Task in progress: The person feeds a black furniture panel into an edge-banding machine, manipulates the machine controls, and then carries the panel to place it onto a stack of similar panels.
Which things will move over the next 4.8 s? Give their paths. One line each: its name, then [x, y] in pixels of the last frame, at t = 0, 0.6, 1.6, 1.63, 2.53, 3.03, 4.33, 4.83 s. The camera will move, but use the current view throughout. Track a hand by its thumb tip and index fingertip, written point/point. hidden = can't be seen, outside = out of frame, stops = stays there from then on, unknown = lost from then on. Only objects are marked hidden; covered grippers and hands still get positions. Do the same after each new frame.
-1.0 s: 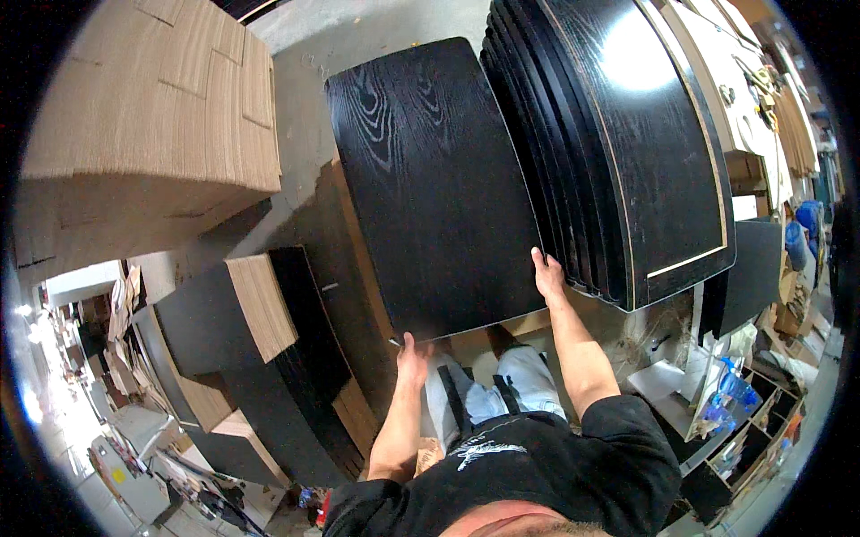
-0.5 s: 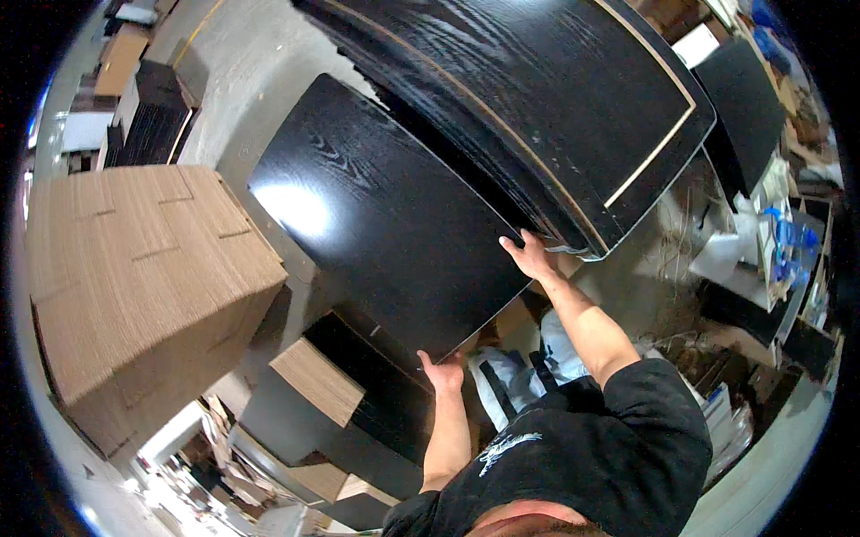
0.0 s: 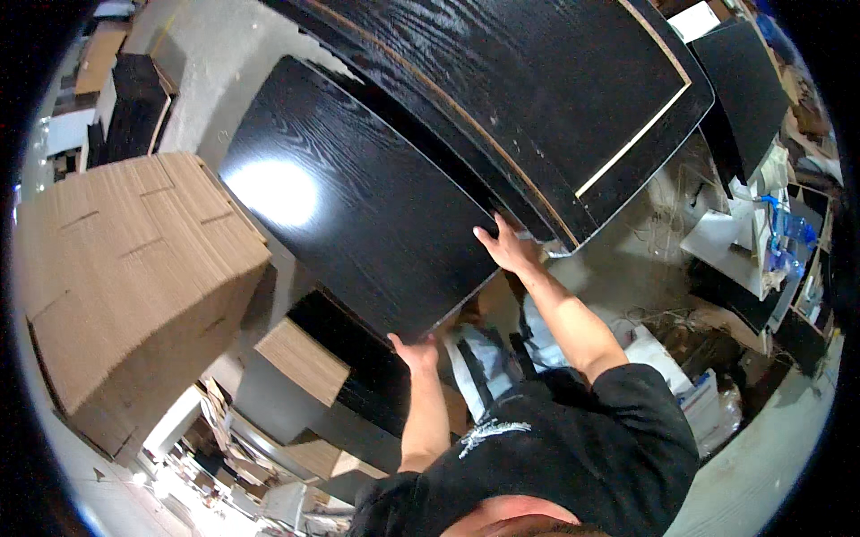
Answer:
black wood-grain panel with rounded corners: [356, 201] [356, 218] [369, 188] stops
left hand: [388, 333]/[402, 318] [376, 353]/[389, 342] [360, 299]/[377, 293] [361, 300]/[377, 293] [344, 286]/[366, 276] [323, 236]/[332, 229] [319, 290]/[321, 278] [427, 382]/[435, 379]
right hand: [475, 229]/[497, 211] [520, 255]/[530, 244] [517, 226]/[515, 219] [516, 226]/[513, 218] [539, 240]/[533, 241] [493, 280]/[479, 276] [492, 289]/[470, 278] [528, 319]/[528, 313]

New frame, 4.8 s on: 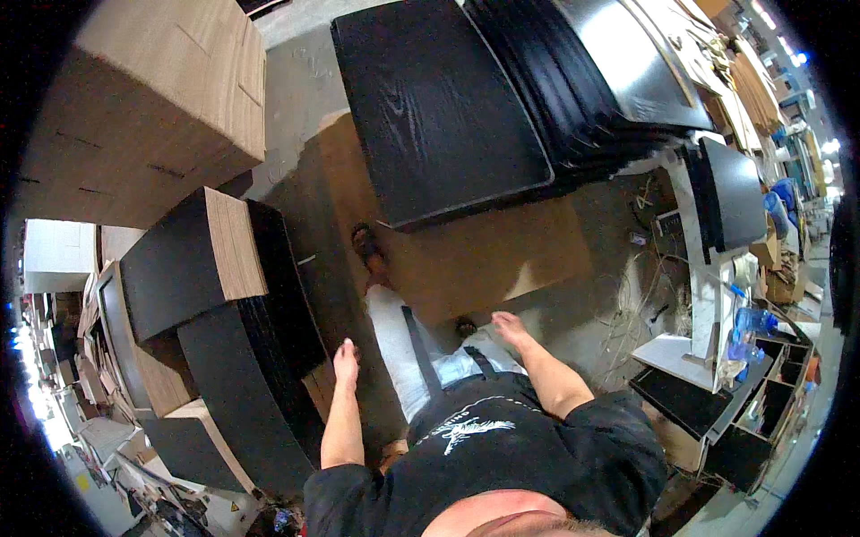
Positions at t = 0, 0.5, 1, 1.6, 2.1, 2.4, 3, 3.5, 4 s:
left hand: [348, 342]/[356, 349] [412, 424]/[417, 424] [421, 461]/[429, 457] [438, 437]/[441, 432] [450, 428]/[452, 424] [463, 420]/[462, 417] [447, 432]/[447, 427] [428, 453]/[435, 448] [385, 321]/[386, 315]
right hand: [494, 315]/[492, 314] [544, 367]/[545, 371] [471, 287]/[467, 283] [457, 184]/[450, 191] [450, 187]/[449, 195] [450, 187]/[448, 194] [434, 227]/[437, 231] [481, 252]/[478, 254] [534, 180]/[525, 183]

